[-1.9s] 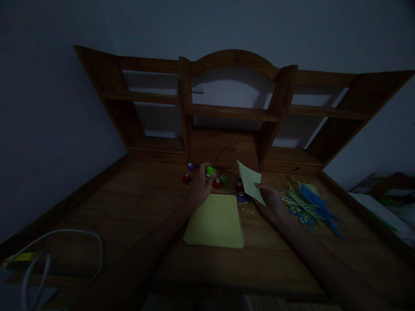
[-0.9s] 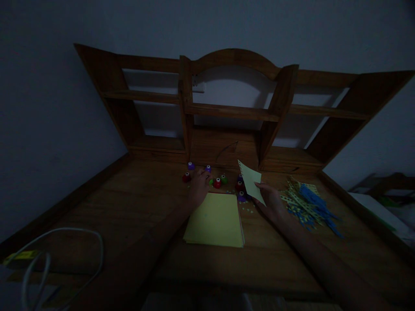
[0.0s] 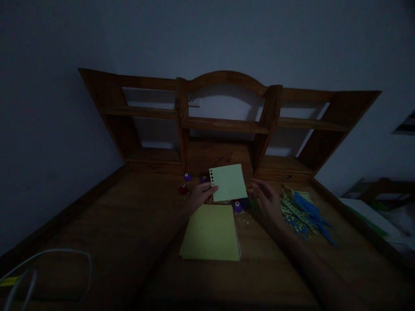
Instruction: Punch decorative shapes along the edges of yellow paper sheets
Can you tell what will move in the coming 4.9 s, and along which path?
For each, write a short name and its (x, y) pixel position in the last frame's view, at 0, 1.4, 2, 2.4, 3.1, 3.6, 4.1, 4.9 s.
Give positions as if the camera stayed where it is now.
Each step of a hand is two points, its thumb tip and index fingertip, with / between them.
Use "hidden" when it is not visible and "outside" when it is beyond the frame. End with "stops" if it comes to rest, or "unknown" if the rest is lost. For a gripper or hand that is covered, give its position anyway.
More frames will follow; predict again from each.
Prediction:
small yellow paper sheet with punched edge: (228, 182) (204, 170) (205, 174) (203, 175) (193, 169) (203, 172) (216, 178) (224, 184)
green craft punch: (253, 204) (252, 190) (252, 195) hidden hidden hidden (251, 198) (251, 198)
purple craft punch: (238, 207) (238, 207) (238, 207) (238, 207) (238, 207) (237, 197) (232, 201) (232, 204)
left hand: (218, 188)/(217, 192) (208, 187)/(207, 191) (203, 182)/(207, 190) (203, 181)/(206, 198) (203, 183)/(209, 183) (208, 186)/(214, 198) (219, 194)/(218, 209) (223, 201)/(220, 212)
right hand: (256, 187)/(253, 182) (252, 194)/(252, 189) (253, 197)/(252, 194) (249, 197)/(248, 187) (239, 209)/(235, 201) (237, 200)/(236, 193) (235, 204)/(232, 196) (232, 212)/(231, 202)

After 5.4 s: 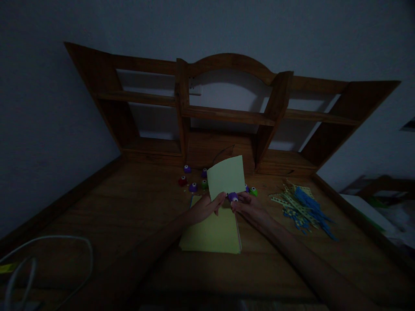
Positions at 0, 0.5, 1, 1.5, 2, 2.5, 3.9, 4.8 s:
small yellow paper sheet with punched edge: (226, 178) (229, 181) (229, 181) (223, 182) (221, 185) (215, 176) (220, 178) (219, 176)
left hand: (225, 195)/(222, 206) (226, 197)/(223, 207) (225, 198)/(223, 208) (228, 201)/(226, 210) (226, 196)/(225, 195) (219, 188)/(218, 187) (222, 193)/(221, 203) (222, 193)/(220, 199)
right hand: (232, 206)/(232, 198) (235, 201)/(235, 201) (234, 201)/(236, 202) (233, 202)/(236, 205) (233, 202)/(238, 208) (231, 206)/(230, 201) stops

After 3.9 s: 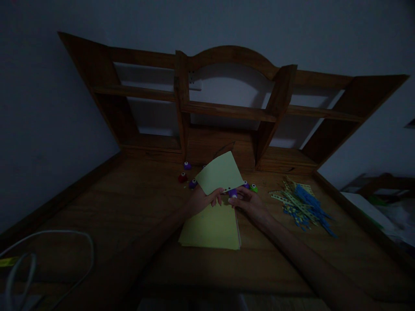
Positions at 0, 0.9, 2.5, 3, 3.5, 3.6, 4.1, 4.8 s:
left hand: (223, 189)/(220, 199) (222, 189)/(220, 195) (225, 197)/(225, 198) (224, 196)/(222, 204) (224, 198)/(220, 209) (224, 198)/(221, 208) (225, 196)/(225, 200) (221, 188)/(219, 197)
right hand: (230, 201)/(231, 193) (229, 202)/(230, 194) (233, 197)/(233, 198) (234, 197)/(232, 197) (233, 198)/(233, 199) (233, 198)/(234, 200) (234, 197)/(237, 202) (230, 199)/(228, 198)

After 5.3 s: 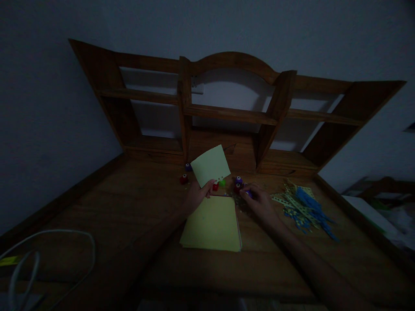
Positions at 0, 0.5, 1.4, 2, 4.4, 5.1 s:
small yellow paper sheet with punched edge: (211, 166) (213, 166) (212, 166) (213, 167) hidden (202, 159)
purple craft punch: (248, 193) (243, 197) (239, 200) stops
right hand: (243, 192)/(242, 192) (238, 199)/(238, 193) (239, 199)/(233, 197) (242, 196)/(235, 192) (250, 188)/(250, 190) (253, 186)/(254, 189)

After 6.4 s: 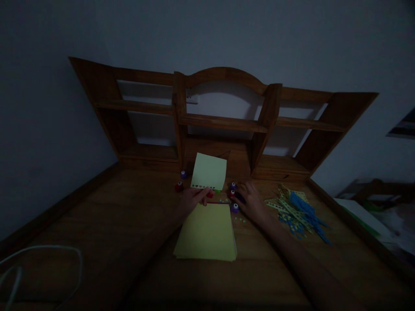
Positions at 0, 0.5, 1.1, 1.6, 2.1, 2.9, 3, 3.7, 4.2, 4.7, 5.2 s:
small yellow paper sheet with punched edge: (209, 172) (194, 170) (204, 169) (203, 170) (201, 173) (210, 178) (213, 180) (218, 183) stops
red craft punch: (232, 195) (237, 191) (235, 191) (229, 194) (225, 198) (222, 199) (222, 200) stops
left hand: (209, 189)/(211, 197) (197, 183)/(201, 189) (207, 186)/(210, 199) (203, 183)/(204, 194) (211, 188)/(212, 194) (214, 193)/(212, 200) (215, 193)/(212, 200) (217, 196)/(213, 196) (217, 198)/(215, 198) stops
right hand: (234, 198)/(233, 189) (237, 191)/(238, 188) (239, 190)/(237, 186) (228, 203)/(230, 191) (226, 204)/(224, 195) (222, 208)/(221, 197) (222, 208)/(221, 198) (223, 208)/(221, 197) (226, 205)/(222, 199) (223, 209)/(222, 198) (223, 208)/(221, 198)

